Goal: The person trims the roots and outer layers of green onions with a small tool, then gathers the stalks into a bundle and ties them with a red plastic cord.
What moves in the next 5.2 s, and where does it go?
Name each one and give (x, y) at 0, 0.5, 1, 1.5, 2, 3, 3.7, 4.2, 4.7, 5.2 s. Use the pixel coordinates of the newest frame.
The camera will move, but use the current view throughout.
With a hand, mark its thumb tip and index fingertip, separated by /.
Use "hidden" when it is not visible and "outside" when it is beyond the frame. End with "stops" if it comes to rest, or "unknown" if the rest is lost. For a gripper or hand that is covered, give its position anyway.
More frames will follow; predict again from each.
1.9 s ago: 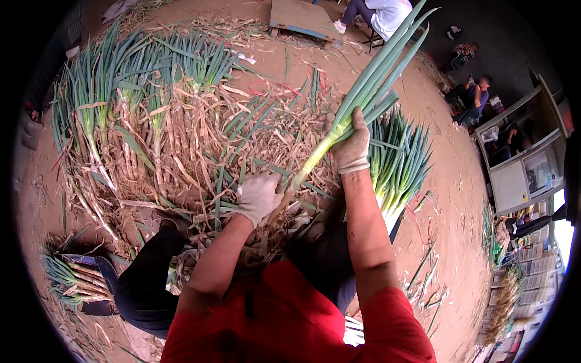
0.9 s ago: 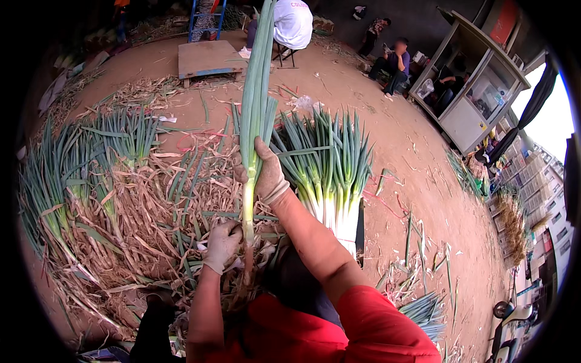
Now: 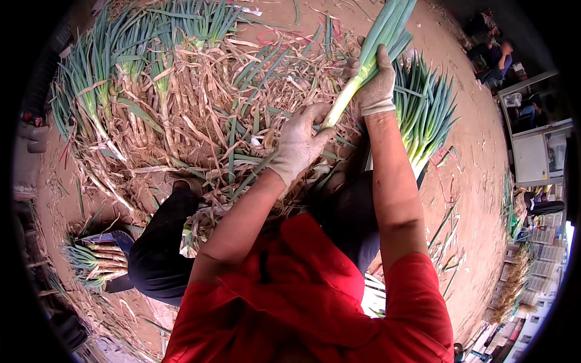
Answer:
single green onion: (359, 80) (368, 89) (358, 79) (364, 84) (357, 86) (374, 91) (374, 95) (354, 87) (371, 97) (367, 106)
left hand: (329, 131)/(325, 107) (247, 215)/(246, 209) (331, 132)/(335, 108) (336, 128)/(333, 106) (330, 121)/(330, 102) (247, 178)/(245, 174) (319, 163)/(327, 161) (307, 160)/(306, 151) (264, 213)/(267, 207) (303, 191)/(307, 189)
right hand: (385, 47)/(361, 41) (399, 55)/(383, 52) (389, 54)/(374, 52) (388, 55)/(380, 53) (379, 56)/(372, 55) (404, 59)/(395, 56) (420, 52)/(386, 40) (357, 50)/(355, 51) (382, 59)/(383, 61) (376, 66)/(378, 70)

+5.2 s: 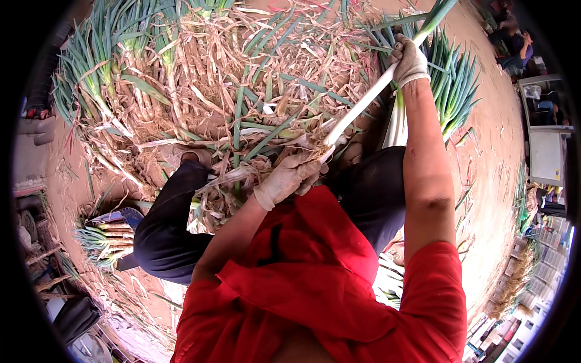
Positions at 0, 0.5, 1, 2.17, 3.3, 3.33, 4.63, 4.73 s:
single green onion: (390, 74) (397, 61) (381, 34) (483, 176) (482, 157) (482, 157) (420, 125) (419, 124)
left hand: (319, 162)/(324, 160) (245, 187)/(238, 169) (259, 179)/(255, 173) (438, 153)/(442, 154) (404, 164)/(407, 165) (406, 163)/(409, 165) (410, 167)/(412, 169) (411, 167)/(413, 169)
right hand: (400, 33)/(401, 38) (401, 32)/(404, 39) (399, 3)/(402, 11) (502, 159)/(501, 160) (495, 138)/(492, 136) (495, 137)/(492, 135) (424, 87)/(424, 87) (424, 86)/(425, 85)

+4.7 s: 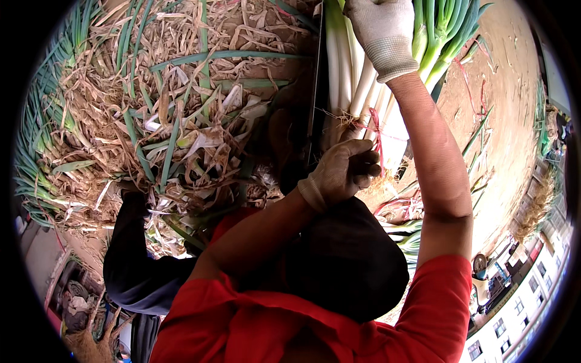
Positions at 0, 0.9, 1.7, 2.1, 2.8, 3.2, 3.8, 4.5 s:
single green onion: (372, 56) (370, 56) (362, 50) (358, 39) (369, 7) stops
left hand: (366, 141)/(370, 147) (370, 141)/(372, 148) (365, 144)/(366, 147) (292, 107)/(302, 99) (359, 7)/outside (380, 15)/outside (365, 5)/outside (374, 16)/outside
right hand: outside outside (346, 28)/(350, 31) (346, 35)/(349, 40) (400, 22)/(400, 18) (418, 6)/outside (389, 9)/outside (383, 7)/outside

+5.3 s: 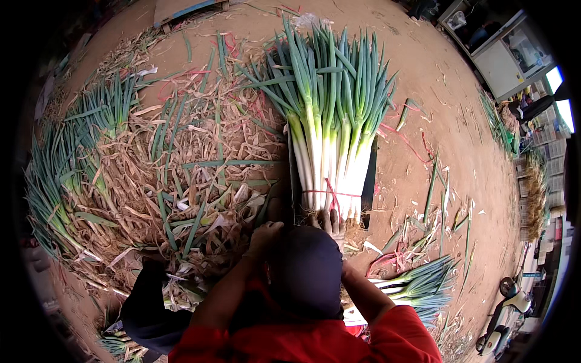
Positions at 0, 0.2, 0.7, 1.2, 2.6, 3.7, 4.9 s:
tied bundle of green onions: (331, 123) (331, 123) (331, 123) (331, 123) (337, 133) (333, 130) (340, 119)
left hand: (277, 233)/(280, 223) (255, 253)/(257, 244) (276, 241)/(274, 230) (309, 242)/(306, 234) (340, 210)/(334, 195) (335, 203)/(328, 184) (344, 80)/(343, 72)
right hand: (309, 236)/(313, 215) (304, 235)/(305, 216) (310, 238)/(312, 222) (346, 277)/(349, 267) (353, 153)/(368, 143) (343, 159)/(364, 145) (344, 159)/(366, 147)

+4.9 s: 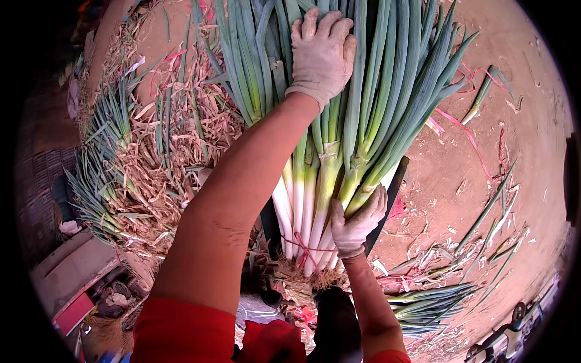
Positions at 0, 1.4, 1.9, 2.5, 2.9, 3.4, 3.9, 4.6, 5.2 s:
tied bundle of green onions: (336, 132) (318, 82) (320, 86) (288, 72) (271, 62) (245, 44) (276, 64) (296, 80) (346, 68)
black curved tray: (272, 222) (272, 222) (272, 222) (272, 222) (272, 222) (272, 222) (272, 222) (305, 235) (335, 245)
left hand: (352, 40)/(349, 22) (354, 56)/(350, 40) (348, 55)/(346, 40) (311, 102)/(284, 94) (328, 96)/(294, 84) (310, 92)/(293, 83) (234, 107)/(228, 102) (255, 115)/(266, 116) (373, 90)/(339, 80)
right hand: (336, 199)/(379, 183) (354, 89)/(365, 64) (351, 90)/(360, 65) outside (285, 64)/(287, 50) (212, 114)/(208, 101) (325, 0)/outside (251, 55)/(257, 48) (418, 46)/(412, 31)

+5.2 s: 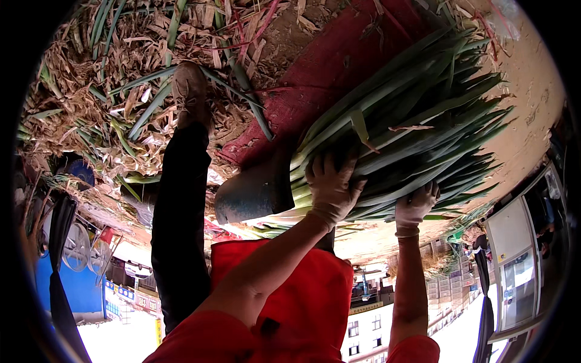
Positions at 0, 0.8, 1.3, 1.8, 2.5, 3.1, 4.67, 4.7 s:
tied bundle of green onions: (368, 150) (369, 153) (374, 151) (373, 153) (365, 145) (356, 142) (387, 154) (387, 154)
black curved tray: (254, 195) (259, 185) (254, 182) (256, 175) (247, 173) (232, 175) (253, 197) (253, 197)
red plastic cord: (277, 89) (277, 89) (277, 89) (277, 89) (277, 89) (287, 82) (340, 113) (340, 111)
left hand: (364, 179)/(356, 150) (376, 184)/(366, 151) (376, 168)/(374, 135) (378, 165)/(373, 132) (332, 120)/(331, 108) (294, 76)/(298, 73) (343, 173)/(349, 161) (345, 174)/(350, 160)
right hand: (408, 185)/(419, 173) (402, 116)/(412, 117) (498, 123)/(504, 117) (447, 105)/(455, 95) (378, 123)/(384, 103) (384, 119)/(389, 102) (338, 197)/(360, 165) (325, 200)/(348, 163)

